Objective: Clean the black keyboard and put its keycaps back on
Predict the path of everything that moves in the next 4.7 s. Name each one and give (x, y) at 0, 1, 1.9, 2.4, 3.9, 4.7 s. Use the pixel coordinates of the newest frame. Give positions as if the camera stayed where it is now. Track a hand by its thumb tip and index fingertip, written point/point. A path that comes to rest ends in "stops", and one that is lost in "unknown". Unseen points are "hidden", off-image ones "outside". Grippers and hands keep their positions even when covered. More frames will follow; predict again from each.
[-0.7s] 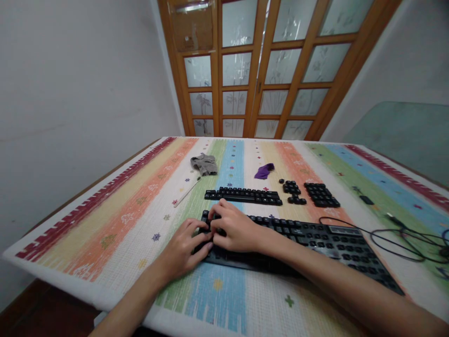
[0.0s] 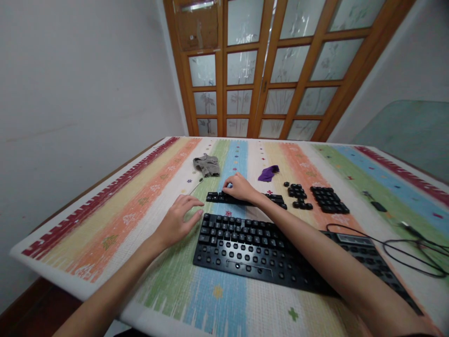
black modifier keycap: (209, 199) (206, 197) (196, 259) (198, 261) (196, 257) (199, 260)
wide black keycap: (213, 195) (211, 193) (207, 223) (207, 247) (212, 244) (213, 245)
left hand: (200, 211)/(204, 208) (206, 200)/(204, 198) (194, 260)/(199, 261) (194, 263)/(201, 264) (191, 260)/(193, 258) (193, 260)/(203, 261)
right hand: (224, 189)/(223, 192) (215, 193)/(212, 194) (211, 222)/(209, 223) (212, 243)/(210, 246) (215, 243)/(214, 246) (215, 244)/(214, 247)

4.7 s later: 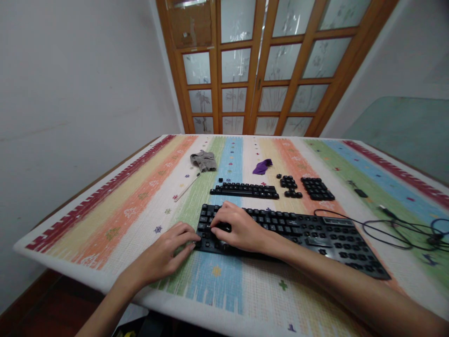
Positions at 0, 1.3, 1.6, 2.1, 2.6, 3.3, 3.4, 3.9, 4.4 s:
wide black keycap: (210, 228) (203, 235) (203, 235) (202, 236) (200, 235) (203, 232) stops
left hand: (192, 245)/(202, 245) (196, 245)/(201, 251) (195, 246)/(202, 251) (194, 241)/(202, 235) (195, 241)/(202, 233) (196, 241)/(205, 235) (196, 241)/(204, 235) (198, 247)/(208, 229) (201, 250)/(210, 229)
right hand: (213, 230)/(212, 232) (206, 236)/(207, 239) (208, 231)/(208, 234) (205, 237)/(204, 238) (203, 239)/(203, 243) (206, 243)/(202, 238) (206, 243)/(203, 241) (215, 193)/(213, 194) (222, 179)/(218, 180)

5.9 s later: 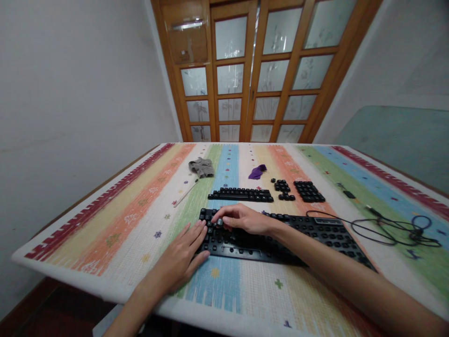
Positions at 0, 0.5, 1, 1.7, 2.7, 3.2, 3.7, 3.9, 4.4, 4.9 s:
small black keycap: (220, 222) (220, 229) (223, 225) (225, 224) (229, 223) (230, 225) (224, 226) stops
left hand: (207, 253)/(211, 229) (217, 238)/(218, 226) (216, 232)/(221, 224) (214, 230)/(226, 220) (218, 231)/(227, 219) (219, 234)/(229, 222) (214, 233)/(220, 223) (214, 237)/(220, 224) (219, 237)/(214, 225) (215, 237)/(214, 224)
right hand: (221, 220)/(213, 225) (223, 230)/(209, 216) (226, 231)/(216, 221) (226, 235)/(219, 219) (225, 236)/(219, 218) (227, 237)/(221, 222) (225, 229)/(222, 226) (225, 232)/(219, 230) (225, 233)/(220, 229) (224, 237)/(219, 227)

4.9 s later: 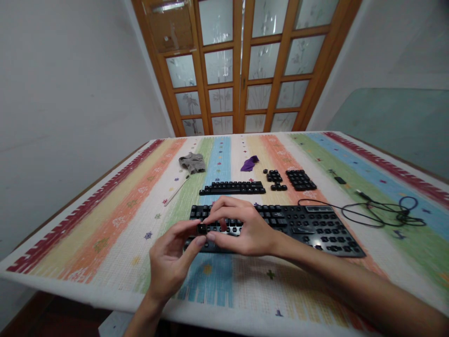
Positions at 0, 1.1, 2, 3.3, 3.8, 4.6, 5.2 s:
small black keycap: hidden (213, 183) (213, 183) (213, 183) (214, 182) (209, 182) (213, 227)
left hand: (202, 237)/(200, 224) (196, 232)/(203, 228) (200, 233)/(208, 229) (208, 247)/(214, 225) (212, 258)/(212, 227) (211, 252)/(213, 225) (202, 243)/(209, 229)
right hand: (210, 236)/(205, 226) (208, 231)/(209, 231) (206, 238)/(212, 241) (219, 188)/(219, 192) (215, 183)/(214, 185) (210, 183)/(206, 180) (216, 229)/(213, 232)

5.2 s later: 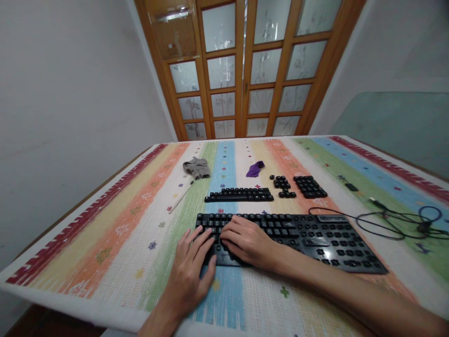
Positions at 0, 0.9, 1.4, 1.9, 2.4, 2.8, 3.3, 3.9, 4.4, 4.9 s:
small black keycap: (227, 190) (227, 190) (227, 190) (227, 190) (227, 190) (223, 188) (226, 211) (230, 240) stops
left hand: (210, 255)/(217, 240) (210, 255)/(219, 242) (212, 253)/(218, 238) (214, 258)/(223, 243) (215, 261)/(227, 246) (210, 255)/(217, 237) (210, 253)/(217, 237) (219, 264)/(228, 247) (220, 264)/(228, 246) unknown
right hand: (224, 240)/(221, 243) (224, 243)/(223, 246) (224, 246)/(225, 247) (234, 201)/(231, 204) (227, 189)/(225, 190) (224, 189)/(221, 191) (229, 211)/(226, 211) (231, 244)/(226, 241) (231, 241)/(227, 240) (231, 240)/(229, 243)

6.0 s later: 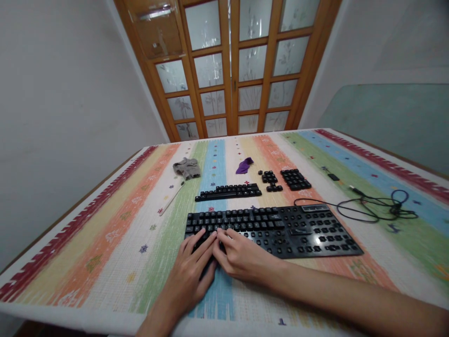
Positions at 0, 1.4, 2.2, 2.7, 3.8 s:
small black keycap: (222, 188) (222, 188) (222, 188) (218, 188) (225, 228)
left hand: (209, 260)/(221, 239) (214, 264)/(221, 238) (215, 263)/(222, 239) (217, 263)/(222, 239) (226, 266)/(225, 229)
right hand: (216, 258)/(215, 249) (216, 266)/(218, 256) (213, 211)/(217, 214) (219, 186)/(219, 187) (228, 231)/(226, 227)

